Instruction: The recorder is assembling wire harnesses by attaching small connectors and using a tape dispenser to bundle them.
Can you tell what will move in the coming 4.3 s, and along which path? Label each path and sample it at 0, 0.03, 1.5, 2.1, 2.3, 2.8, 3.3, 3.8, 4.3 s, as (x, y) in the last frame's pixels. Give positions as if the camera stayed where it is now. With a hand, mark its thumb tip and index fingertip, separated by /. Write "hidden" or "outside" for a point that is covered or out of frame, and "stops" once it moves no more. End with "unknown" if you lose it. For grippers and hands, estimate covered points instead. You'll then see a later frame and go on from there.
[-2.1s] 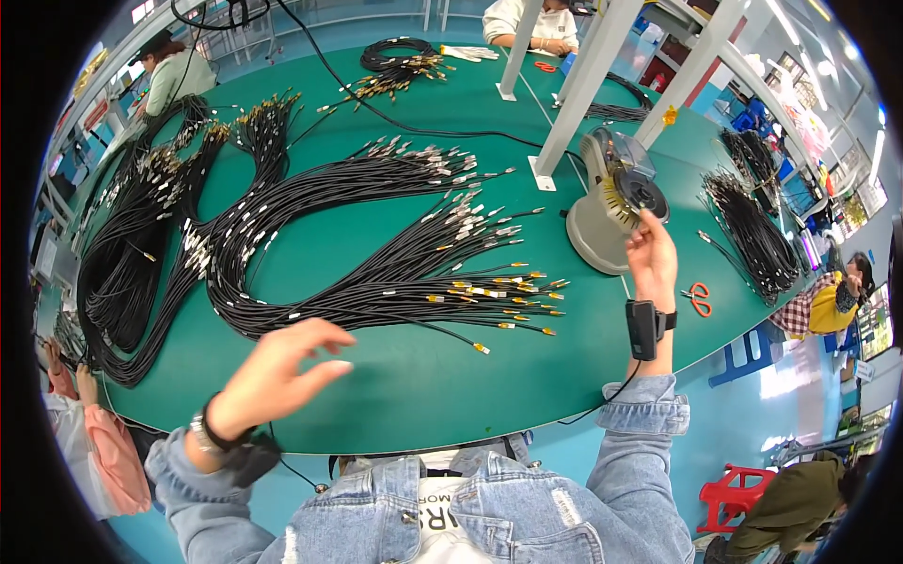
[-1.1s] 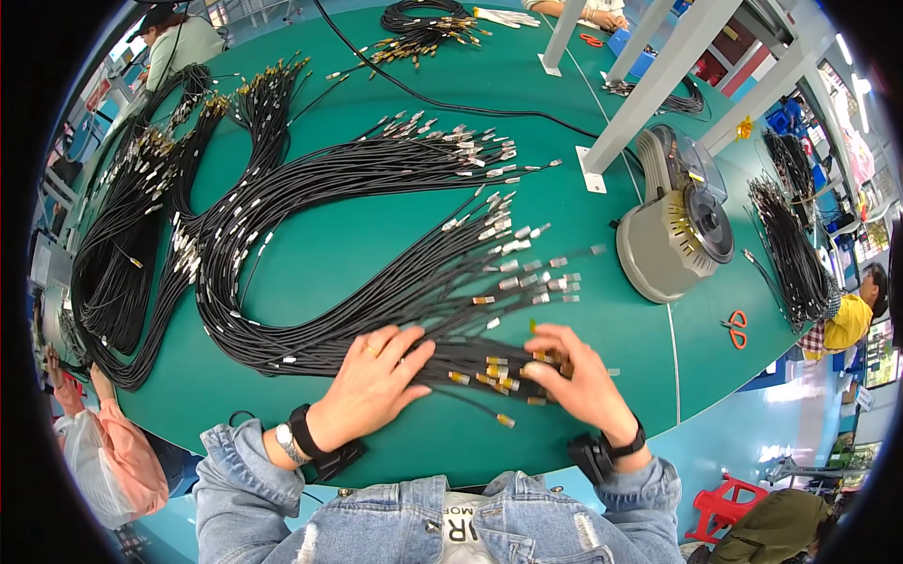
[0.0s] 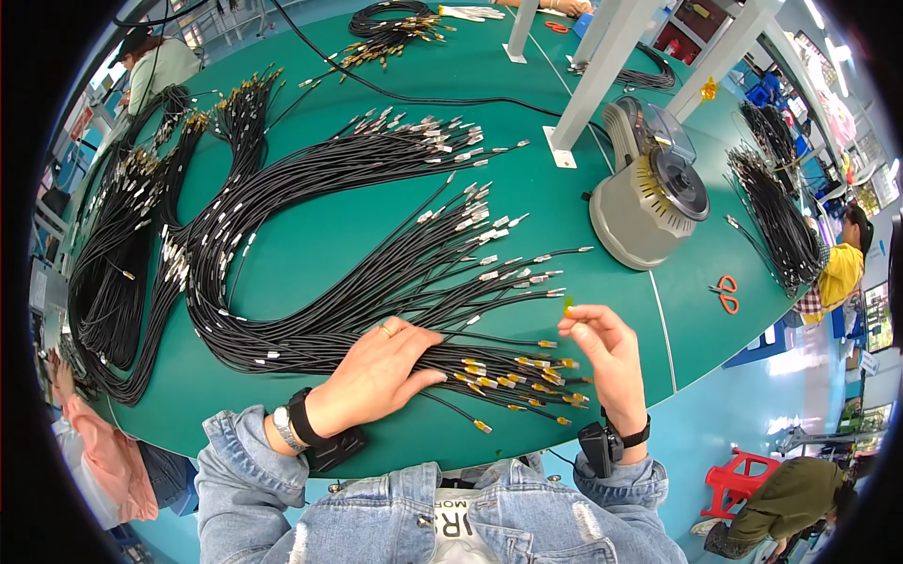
bunch of black cables with yellow-taped ends: (468, 367) (520, 379) stops
yellow tape piece: (569, 303) (576, 303) (542, 326) (547, 322) (546, 323) (544, 321) (540, 323) (524, 316) (536, 321)
black cable with metal connector: hidden hidden (551, 319) (550, 320) (549, 320) (552, 312) (548, 316) (532, 312) (544, 313)
left hand: (435, 373)/(433, 351) (438, 367)/(437, 345) (529, 332)/(534, 321) (527, 334)/(529, 327) (526, 337)/(530, 325) (515, 328)/(546, 303) (517, 323)/(535, 311) (511, 320)/(515, 306) (522, 325)/(530, 312)
right hand: (572, 331)/(566, 317) (579, 327)/(573, 313) (543, 335)/(547, 336) (545, 329)/(549, 337) (545, 330)/(549, 337) (545, 337)/(545, 333) (543, 340)/(543, 339) (537, 333)/(535, 332) (538, 341)/(538, 337)

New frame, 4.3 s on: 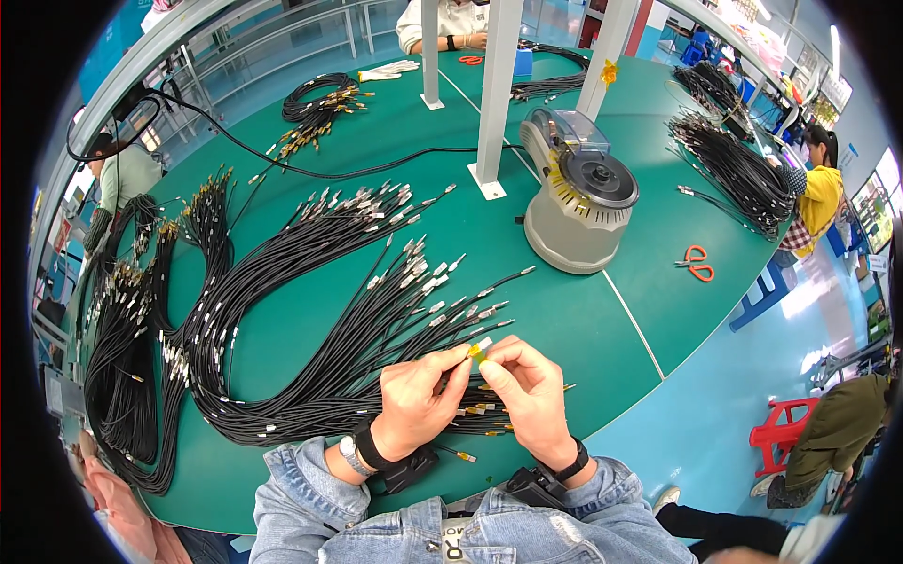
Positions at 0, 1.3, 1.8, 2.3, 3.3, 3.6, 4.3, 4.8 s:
yellow tape piece: (477, 352) (479, 356) (478, 357) (473, 359) (493, 355) (497, 366) hidden hidden
black cable with metal connector: (483, 344) (485, 351) (482, 352) (479, 353) (501, 350) (498, 365) hidden hidden
left hand: (467, 359)/(467, 346) (467, 364)/(470, 374) (462, 363)/(472, 374) (460, 358)/(467, 388) (480, 367)/(472, 366) (491, 378)/(482, 374) (433, 345)/(429, 341) (456, 343)/(451, 336)
right hand: (483, 370)/(484, 366) (481, 363)/(482, 359) (481, 362)/(482, 358) (473, 359)/(469, 347) (510, 355)/(500, 345) (502, 366)/(497, 359) (589, 213)/(577, 217) (598, 201)/(599, 217)

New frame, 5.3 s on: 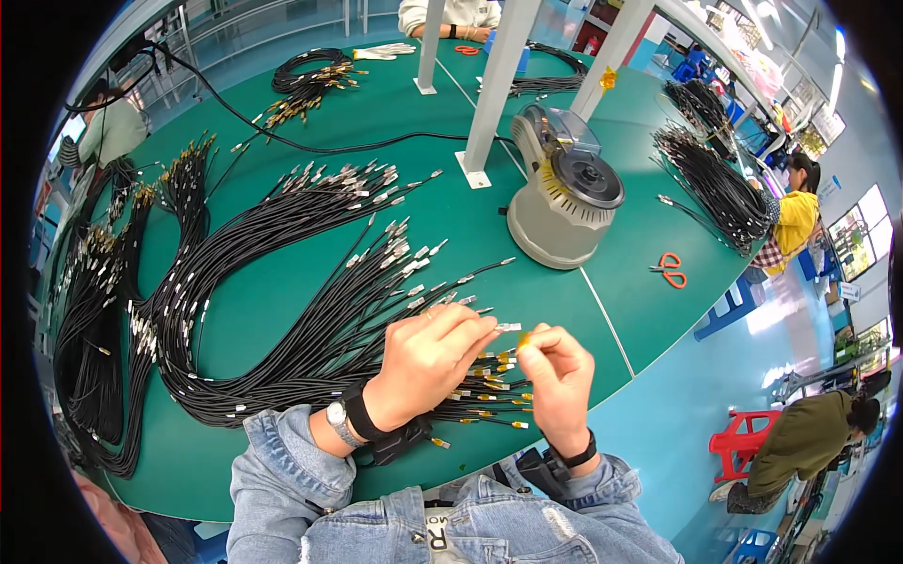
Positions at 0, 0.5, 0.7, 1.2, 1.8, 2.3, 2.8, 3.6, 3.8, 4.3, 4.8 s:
yellow tape piece: (523, 340) (505, 348) (505, 346) (508, 348) (509, 348) (506, 348) stops
left hand: (486, 334)/(489, 322) (486, 350)/(490, 345) (485, 349)/(490, 345) (483, 352)/(499, 342) (480, 356)/(502, 343) (483, 355)/(503, 342) (490, 348)/(498, 336) (488, 349)/(486, 343) (487, 348)/(484, 345) (485, 345)/(483, 343) (487, 346)/(483, 350)
right hand: (519, 352)/(522, 354) (503, 360)/(506, 364) (507, 358)/(508, 364) (505, 359)/(509, 368) (505, 356)/(507, 367) (506, 358)/(507, 365) (505, 358)/(506, 360) (505, 353)/(504, 353) (506, 353)/(502, 353) (506, 353)/(503, 353) (508, 344)/(507, 341)

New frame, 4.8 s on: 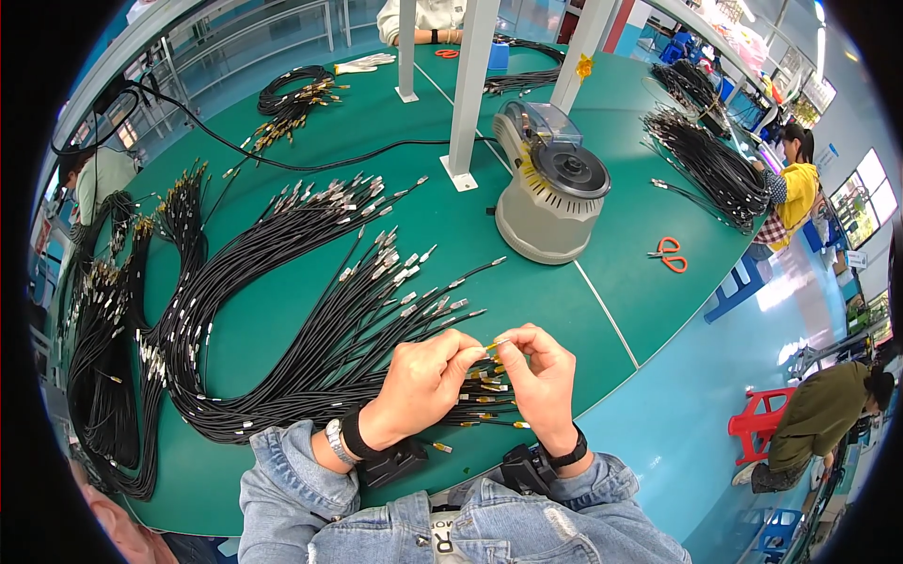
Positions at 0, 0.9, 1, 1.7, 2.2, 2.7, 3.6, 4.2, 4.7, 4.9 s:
yellow tape piece: hidden hidden hidden hidden (549, 187) (551, 278) (455, 366) (449, 361) stops
black cable with metal connector: hidden hidden hidden hidden hidden (459, 306) (446, 338) (449, 346) stops
left hand: (477, 350)/(474, 354) (469, 335)/(471, 370) (470, 339)/(471, 373) (474, 363)/(475, 348) (439, 324)/(435, 311) (428, 325)/(423, 314) (426, 351)/(419, 347) (427, 358)/(421, 357) (426, 365)/(425, 361) (425, 365)/(424, 361)
right hand: (499, 346)/(498, 343) (484, 344)/(483, 340) (484, 346)/(483, 342) (563, 207)/(548, 204) (556, 186)/(553, 193) (565, 274)/(557, 283) (455, 366)/(455, 369) (450, 362)/(448, 366) (452, 360)/(456, 369) (452, 358)/(458, 369)

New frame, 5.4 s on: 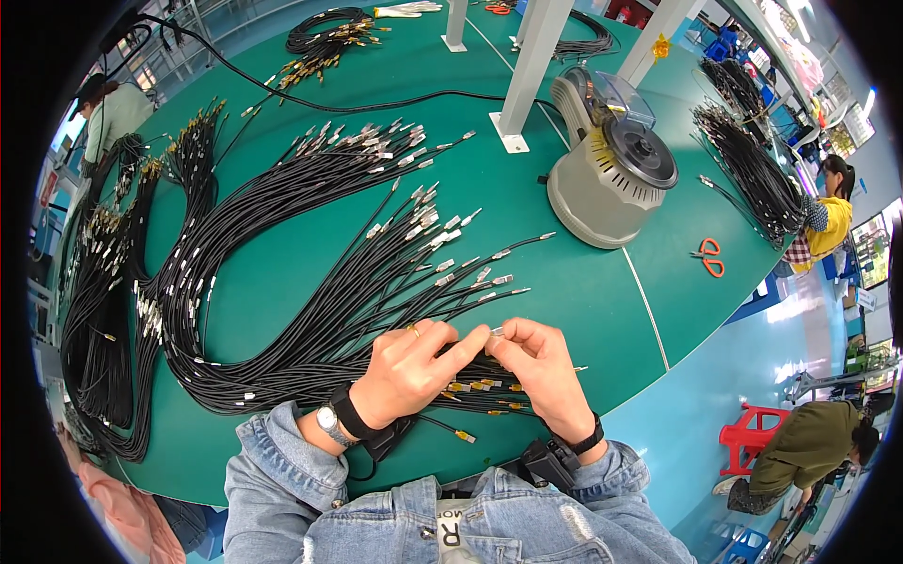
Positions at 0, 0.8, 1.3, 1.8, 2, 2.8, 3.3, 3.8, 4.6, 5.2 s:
yellow tape piece: (487, 338) (485, 335) (484, 331) (486, 333) (484, 333) (472, 326) (496, 336) (497, 337) (497, 337) hidden
yellow tape piece: hidden hidden hidden hidden hidden hidden (605, 157) (584, 205) (545, 315) (562, 335)
black cable with metal connector: hidden hidden hidden hidden hidden hidden hidden hidden (526, 298) (532, 320)
left hand: (454, 347)/(469, 336) (458, 342)/(478, 318) (468, 339)/(469, 327) (473, 340)/(466, 338) (470, 339)/(465, 340) (462, 328)/(466, 343) (476, 346)/(477, 338) (447, 319)/(443, 308) (435, 337)/(431, 332) (518, 326)/(512, 319)
right hand: (490, 341)/(490, 350) (483, 345)/(478, 341) (487, 340)/(483, 341) (484, 342)/(485, 345) (483, 343)/(486, 343) (513, 310)/(506, 300) (612, 160)/(605, 164) (599, 205)/(589, 209) (552, 326)/(547, 331) (560, 343)/(558, 352)

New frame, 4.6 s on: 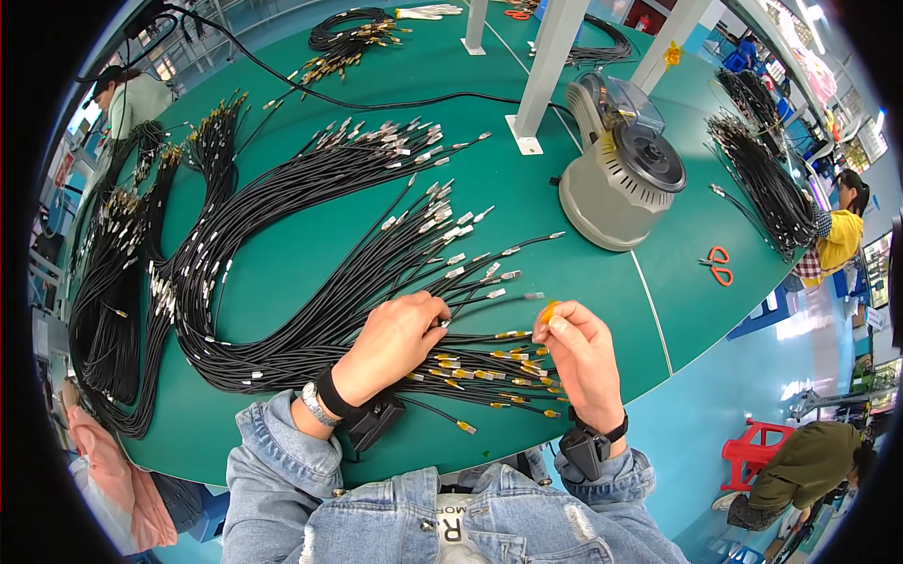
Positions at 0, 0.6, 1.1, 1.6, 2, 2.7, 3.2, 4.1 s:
yellow tape piece: (549, 312) (565, 332) (530, 345) (528, 341) (529, 341) (524, 342) (526, 334) (527, 333)
black cable with metal connector: (532, 296) (536, 317) (534, 333) stops
left hand: (441, 330)/(438, 324) (523, 322)/(516, 314) (510, 340)/(513, 334) (509, 346)/(512, 340) (507, 346)/(513, 341) (505, 339)/(526, 328) (509, 331)/(515, 323) (510, 335)/(506, 331)
right hand: (555, 322)/(550, 328) (563, 339)/(560, 348) (532, 349)/(527, 356) (530, 350)/(527, 360) (529, 349)/(527, 357) (529, 353)/(522, 351) (529, 343)/(524, 344) (529, 341)/(525, 338)

